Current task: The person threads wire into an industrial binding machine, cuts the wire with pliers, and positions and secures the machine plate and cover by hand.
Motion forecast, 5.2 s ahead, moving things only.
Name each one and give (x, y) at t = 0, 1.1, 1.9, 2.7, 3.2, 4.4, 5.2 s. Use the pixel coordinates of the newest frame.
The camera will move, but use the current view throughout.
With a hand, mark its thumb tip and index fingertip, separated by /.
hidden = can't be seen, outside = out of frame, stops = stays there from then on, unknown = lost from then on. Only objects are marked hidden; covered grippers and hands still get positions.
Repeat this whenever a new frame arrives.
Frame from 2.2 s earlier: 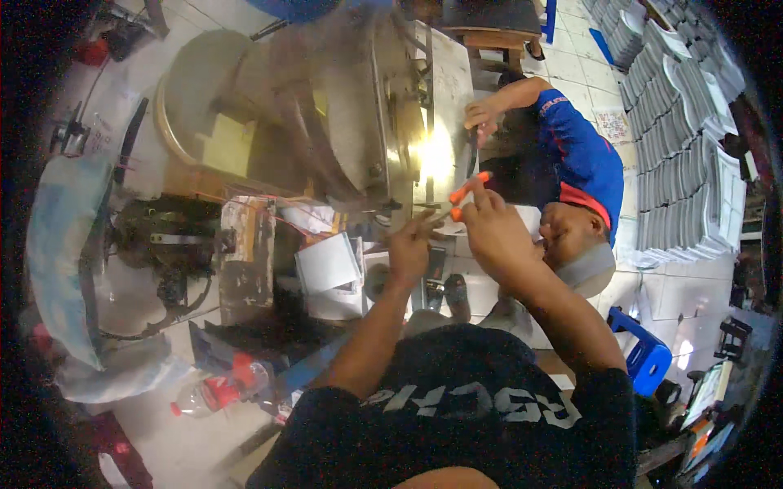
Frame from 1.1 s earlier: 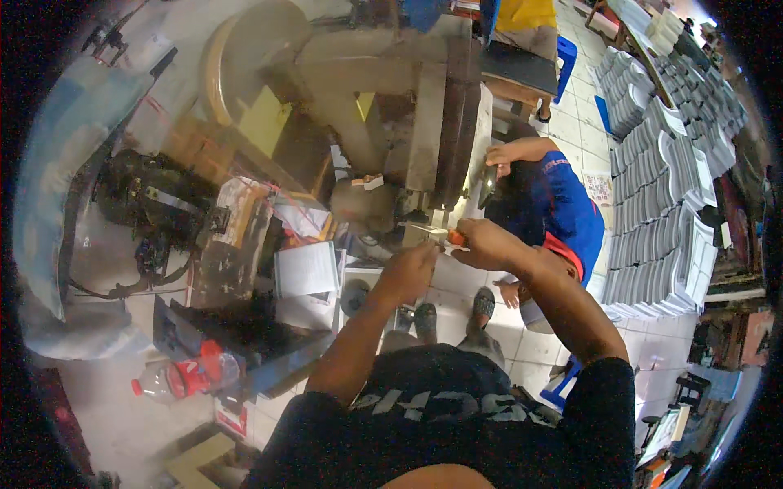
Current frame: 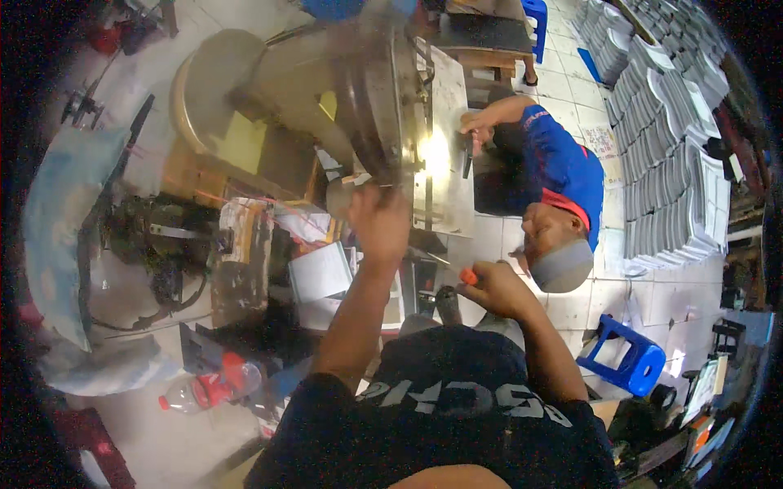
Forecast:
orange-handled pliers: (461, 274) (485, 289) (536, 433) (552, 407) (552, 407) hidden hidden
left hand: (404, 197)/(396, 187) (429, 200)/(421, 197) (428, 190)/(418, 187) (421, 197)/(424, 191) (407, 192)/(402, 187) (379, 185)/(365, 190) (399, 170)/(384, 171)
right hand: (459, 288)/(475, 282) (470, 298)/(479, 294) (523, 424)/(523, 429) (438, 216)/(427, 214) (423, 187)/(416, 184) (405, 169)/(402, 169) (408, 160)/(408, 159)

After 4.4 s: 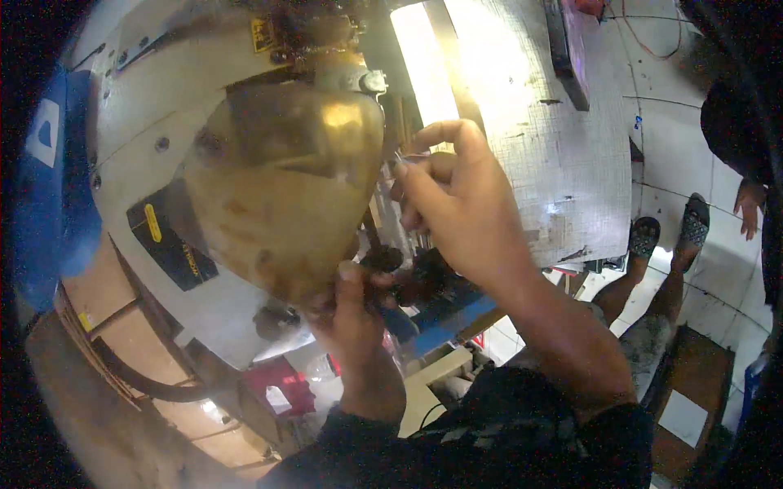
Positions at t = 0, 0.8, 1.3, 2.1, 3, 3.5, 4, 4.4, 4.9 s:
thin metal binding wire: (399, 160) (375, 149) (369, 206) (389, 214) (377, 112) hidden hidden hidden hidden
left hand: (339, 256)/(347, 245) (342, 235)/(339, 226) (344, 269)/(354, 263) (348, 263)/(347, 225) (381, 283)/(349, 251) (380, 248)/(351, 211) (378, 249)/(357, 219) (384, 246)/(369, 218) (384, 249)/(372, 224)
right hand: (410, 168)/(418, 160) (396, 158)/(407, 144) (399, 232)/(404, 211) (429, 209)/(440, 189) (421, 124)/(412, 120) (416, 107)/(418, 83) (434, 103)/(426, 77) (435, 118)/(411, 99) (419, 111)/(405, 93)

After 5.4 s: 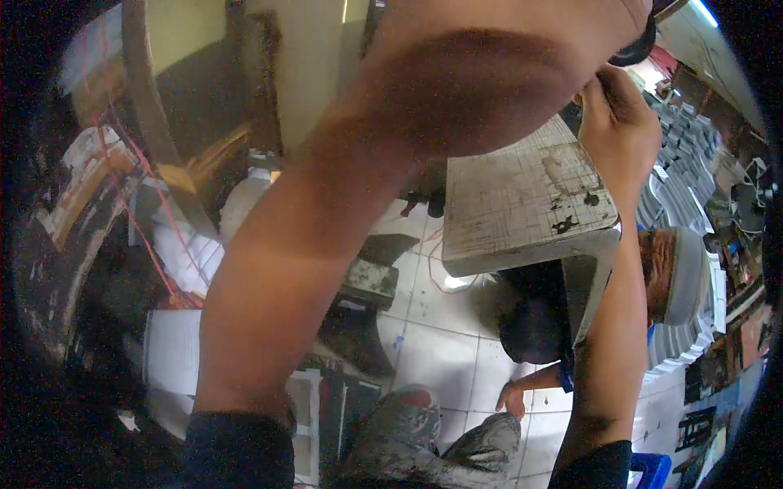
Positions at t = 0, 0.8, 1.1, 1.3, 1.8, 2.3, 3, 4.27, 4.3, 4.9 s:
thin metal binding wire: hidden hidden hidden (577, 44) (592, 55) (627, 102) hidden hidden hidden hidden
right hand: (580, 66)/(580, 62) (562, 63)/(561, 57) (560, 67)/(559, 63) (559, 70)/(561, 65) (576, 76)/(586, 58) (604, 105)/(609, 88) (587, 84)/(581, 63) (574, 61)/(579, 47) (574, 61)/(579, 48) (577, 59)/(584, 54)

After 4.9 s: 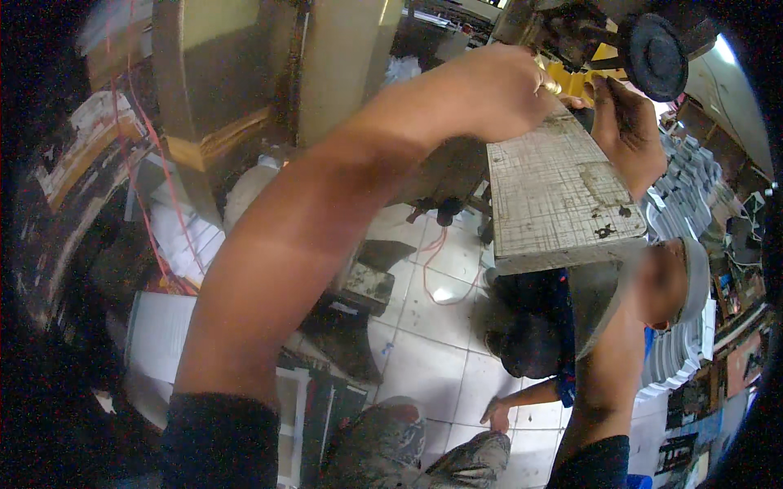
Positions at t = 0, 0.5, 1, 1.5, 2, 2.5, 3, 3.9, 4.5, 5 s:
left hand: (542, 97)/(526, 94) (539, 96)/(521, 95) (537, 101)/(556, 82) (534, 102)/(558, 83) (543, 102)/(563, 85) (532, 101)/(552, 91) (533, 100)/(544, 94) (568, 100)/(579, 91) (565, 106)/(576, 87) (574, 105)/(582, 94)
right hand: (601, 87)/(608, 83) (605, 88)/(610, 88) (600, 87)/(609, 89) (600, 89)/(611, 88) (597, 94)/(609, 80) (595, 93)/(609, 83) (592, 93)/(603, 88) (600, 113)/(602, 109) (591, 114)/(598, 104) (597, 110)/(604, 101)

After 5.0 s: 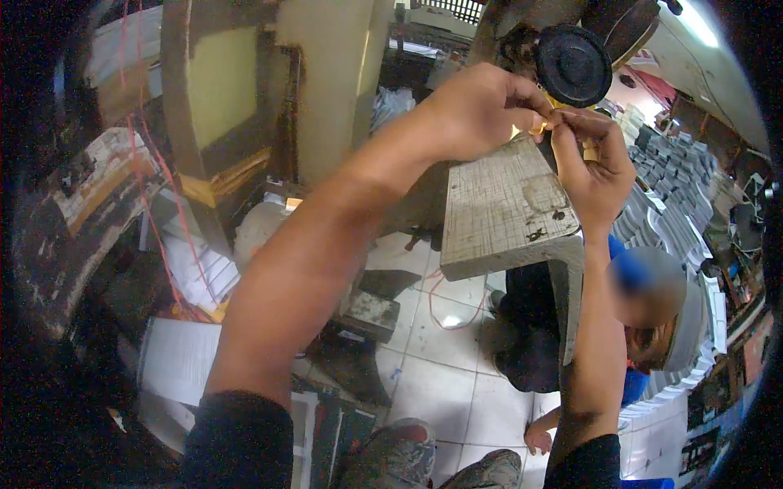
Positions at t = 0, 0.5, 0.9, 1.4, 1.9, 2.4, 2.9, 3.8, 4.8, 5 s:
thin metal binding wire: (549, 115) (546, 120) (546, 114) (527, 116) (505, 119) (522, 115) (536, 111) (549, 116) (560, 119) (558, 122)
left hand: (537, 123)/(546, 110) (538, 125)/(542, 120) (539, 119)/(544, 119) (516, 118)/(513, 107) (496, 134)/(507, 131) (507, 127)/(517, 131) (507, 130)/(517, 118) (535, 117)/(541, 103) (542, 130)/(544, 115) (533, 129)/(533, 124)
right hand: (558, 124)/(564, 114) (565, 125)/(558, 102) (555, 115)/(548, 104) (550, 107)/(549, 98) (523, 132)/(520, 114) (537, 128)/(538, 120) (548, 110)/(544, 101) (568, 112)/(571, 102) (576, 115)/(580, 103) (570, 116)/(575, 107)

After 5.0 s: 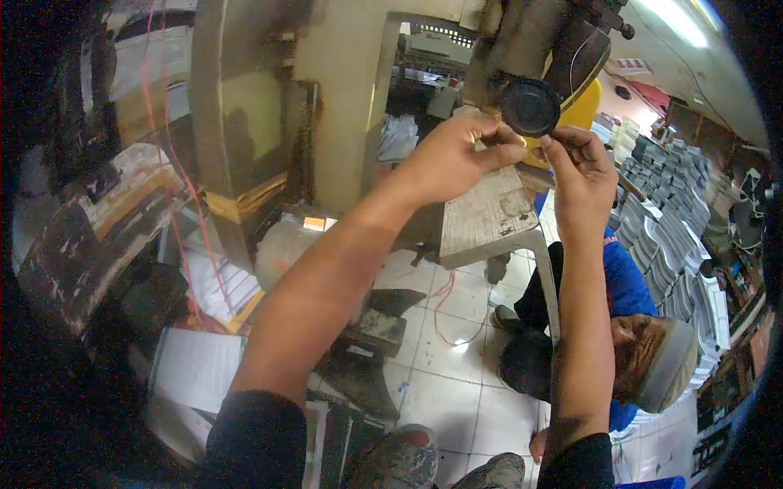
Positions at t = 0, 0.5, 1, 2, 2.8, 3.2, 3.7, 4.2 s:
thin metal binding wire: (536, 144) (539, 129) (536, 121) (535, 121) (532, 123) (537, 122) (531, 119) (520, 133)
left hand: (515, 152)/(515, 147) (489, 155)/(510, 150) (504, 155)/(514, 137) (500, 156)/(509, 144) (498, 159)/(509, 145) (501, 162)/(503, 153) (502, 151)/(514, 127) (518, 135)/(501, 121)
right hand: (545, 139)/(549, 130) (543, 134)/(549, 127) (543, 132)/(546, 119) (542, 131)/(548, 121) (537, 133)/(543, 125) (540, 131)/(542, 120) (539, 131)/(552, 120) (517, 127)/(548, 118)

